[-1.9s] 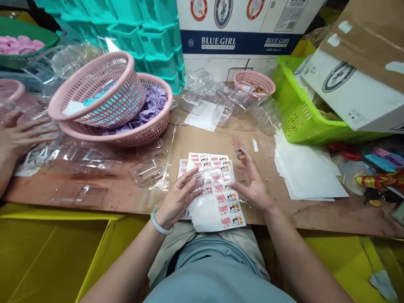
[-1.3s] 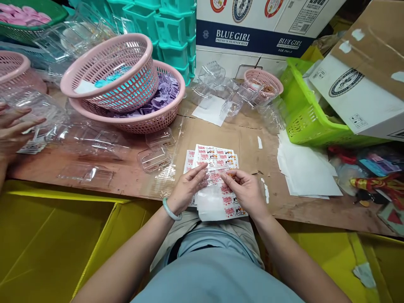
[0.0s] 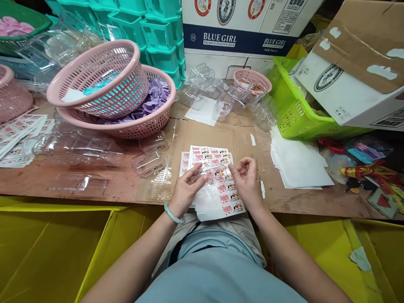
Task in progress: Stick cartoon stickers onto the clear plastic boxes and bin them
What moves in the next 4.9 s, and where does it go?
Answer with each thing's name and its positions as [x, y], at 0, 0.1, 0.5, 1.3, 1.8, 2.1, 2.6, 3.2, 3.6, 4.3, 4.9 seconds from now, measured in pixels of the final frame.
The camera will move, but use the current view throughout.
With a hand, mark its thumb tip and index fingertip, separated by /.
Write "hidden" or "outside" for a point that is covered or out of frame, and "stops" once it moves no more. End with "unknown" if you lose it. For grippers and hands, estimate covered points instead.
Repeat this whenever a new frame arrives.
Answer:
cartoon cat sticker sheet: [215, 185] [215, 185] [215, 185] [213, 182] [217, 186] [214, 185] [214, 185] [214, 186] [213, 190] [220, 192] [220, 192]
clear plastic box: [215, 171] [212, 170] [197, 158] [182, 132] stops
cartoon cat sticker: [217, 172] [213, 170] [198, 159] [182, 133] stops
cartoon cat sticker: hidden hidden hidden [208, 181] [208, 181] [208, 181] [208, 181] [210, 180] [248, 162] [246, 149] [260, 139]
left hand: [207, 176]/[202, 163] [208, 177]/[202, 164] [189, 164]/[181, 146] [200, 197]/[198, 203] [208, 194]/[212, 193] [211, 195]/[210, 189] [210, 194]/[209, 190] [208, 194]/[208, 188] [196, 199]/[190, 183] [218, 153]/[217, 150] [213, 105]/[213, 96]
right hand: [227, 167]/[235, 162] [219, 171]/[232, 159] [203, 164]/[203, 145] [224, 218]/[211, 205] [207, 194]/[201, 180] [219, 180]/[211, 176] [209, 191]/[202, 183] [209, 184]/[205, 181] [250, 161]/[245, 156] [247, 150]/[244, 152] [249, 148]/[252, 142]

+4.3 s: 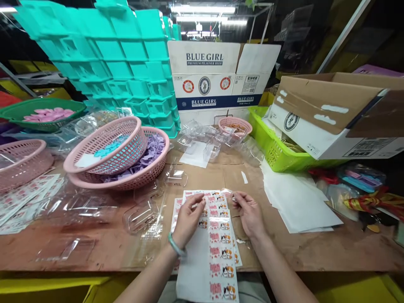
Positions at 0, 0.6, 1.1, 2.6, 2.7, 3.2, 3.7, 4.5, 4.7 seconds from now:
clear plastic box: hidden [206, 147] [216, 189] [204, 224] [202, 226] [202, 225] [202, 224] [185, 213] [171, 194]
clear plastic box: hidden hidden [218, 180] [236, 181] stops
cartoon cat sticker: [229, 197] [241, 184] [233, 165] [202, 226] [200, 230] [201, 229] [202, 228] [186, 215] [171, 196]
left hand: [207, 200]/[208, 195] [203, 151]/[202, 143] [209, 184]/[206, 178] [194, 228]/[193, 211] [194, 229]/[193, 212] [194, 229]/[194, 212] [197, 229]/[195, 212] [175, 226]/[172, 208] [156, 218]/[147, 204]
right hand: [234, 194]/[234, 195] [237, 191]/[241, 182] [214, 201]/[235, 169] [212, 220]/[213, 219] [208, 223]/[210, 223] [206, 222]/[210, 226] [207, 221]/[209, 226] [192, 221]/[191, 198] [179, 201]/[177, 183]

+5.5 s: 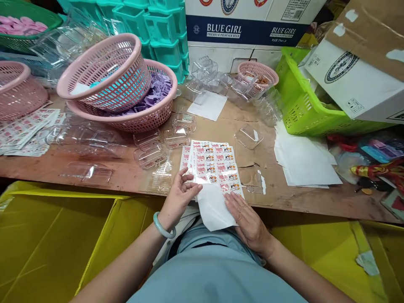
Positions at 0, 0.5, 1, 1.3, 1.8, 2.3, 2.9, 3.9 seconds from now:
clear plastic box: [249, 136] [249, 136] [249, 136] [249, 136] [249, 136] [249, 136] [249, 136] [211, 160]
cartoon cat sticker: [208, 178] [208, 178] [207, 171] [206, 167] [206, 166] [246, 151] [228, 162] [237, 125]
left hand: [200, 183]/[187, 168] [203, 178]/[201, 181] [211, 179]/[214, 178] [209, 176]/[212, 179] [210, 175]/[212, 176] [197, 177]/[194, 172] [223, 165]/[227, 166] [203, 150]/[207, 150]
right hand: [237, 219]/[227, 200] [220, 237]/[210, 208] [209, 178]/[202, 167] [210, 176]/[204, 168] [209, 176]/[205, 168] [252, 151]/[247, 146] [234, 158]/[230, 162] [213, 172]/[239, 129]

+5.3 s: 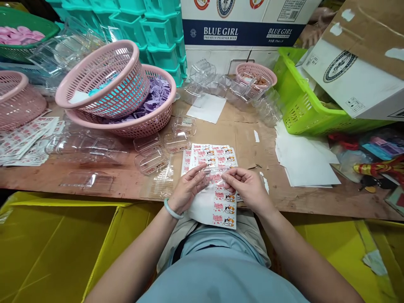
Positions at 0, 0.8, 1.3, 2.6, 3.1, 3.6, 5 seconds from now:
clear plastic box: hidden hidden hidden hidden hidden [234, 109] [216, 137]
clear plastic box: hidden hidden hidden hidden hidden [235, 95] [204, 113]
clear plastic box: hidden hidden hidden hidden hidden [240, 101] [249, 124]
left hand: [206, 173]/[207, 165] [207, 175]/[207, 165] [212, 178]/[207, 165] [196, 85]/[182, 78] unknown
right hand: [221, 175]/[223, 179] [216, 174]/[218, 179] [220, 178]/[240, 158] [200, 94]/[202, 81] [199, 74]/[213, 67] [239, 109]/[249, 99] [219, 182]/[217, 154]

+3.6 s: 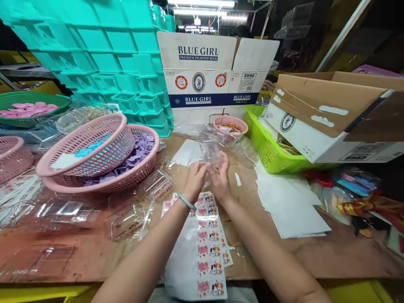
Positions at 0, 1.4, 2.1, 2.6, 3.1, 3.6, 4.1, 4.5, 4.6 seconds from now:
cartoon cat sticker sheet: [197, 248] [197, 248] [192, 257] [193, 259] [197, 256] [198, 255] [194, 246] [190, 244] [190, 244]
clear plastic box: [208, 162] [195, 188] stops
clear plastic box: [207, 151] [185, 162] stops
clear plastic box: [213, 154] [228, 169] stops
cartoon cat sticker: hidden hidden hidden [187, 226] [191, 223] [190, 222] [222, 196] [198, 210] [205, 208]
left hand: [208, 165]/[210, 166] [178, 188]/[177, 184] [184, 238]/[187, 239] [189, 235]/[198, 234] [190, 233]/[199, 232] [188, 232]/[197, 230] [179, 226]/[182, 217] [195, 215]/[198, 216] [204, 208]/[203, 199]
right hand: [210, 164]/[221, 152] [200, 245]/[195, 210] [189, 247]/[181, 226] [194, 231]/[186, 224] [197, 219]/[194, 217] [192, 221]/[190, 219] [219, 204]/[218, 199] [202, 220]/[205, 203] [214, 206]/[214, 202]

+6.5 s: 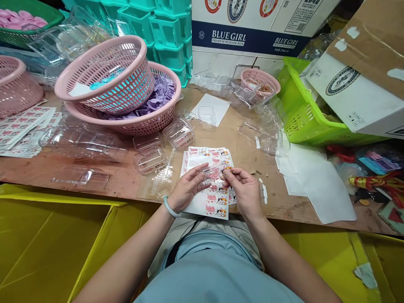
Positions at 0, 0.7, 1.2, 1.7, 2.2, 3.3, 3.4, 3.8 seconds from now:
clear plastic box: [215, 174] [214, 174] [214, 172] [214, 174] [214, 171] [214, 171] [215, 171] [197, 170]
cartoon cat sticker: [219, 173] [216, 174] [216, 173] [215, 174] [216, 172] [216, 172] [216, 172] [198, 171]
left hand: [204, 174]/[208, 165] [205, 174]/[208, 165] [205, 174]/[208, 165] [205, 174]/[209, 166] [211, 177]/[210, 167] [212, 179]/[209, 167] [212, 179]/[209, 167] [194, 182]/[193, 165]
right hand: [224, 172]/[227, 172] [223, 172]/[225, 172] [222, 172]/[226, 172] [222, 172]/[225, 173] [222, 173]/[223, 174] [222, 171]/[234, 159] [222, 169]/[228, 160] [204, 169]/[203, 154]

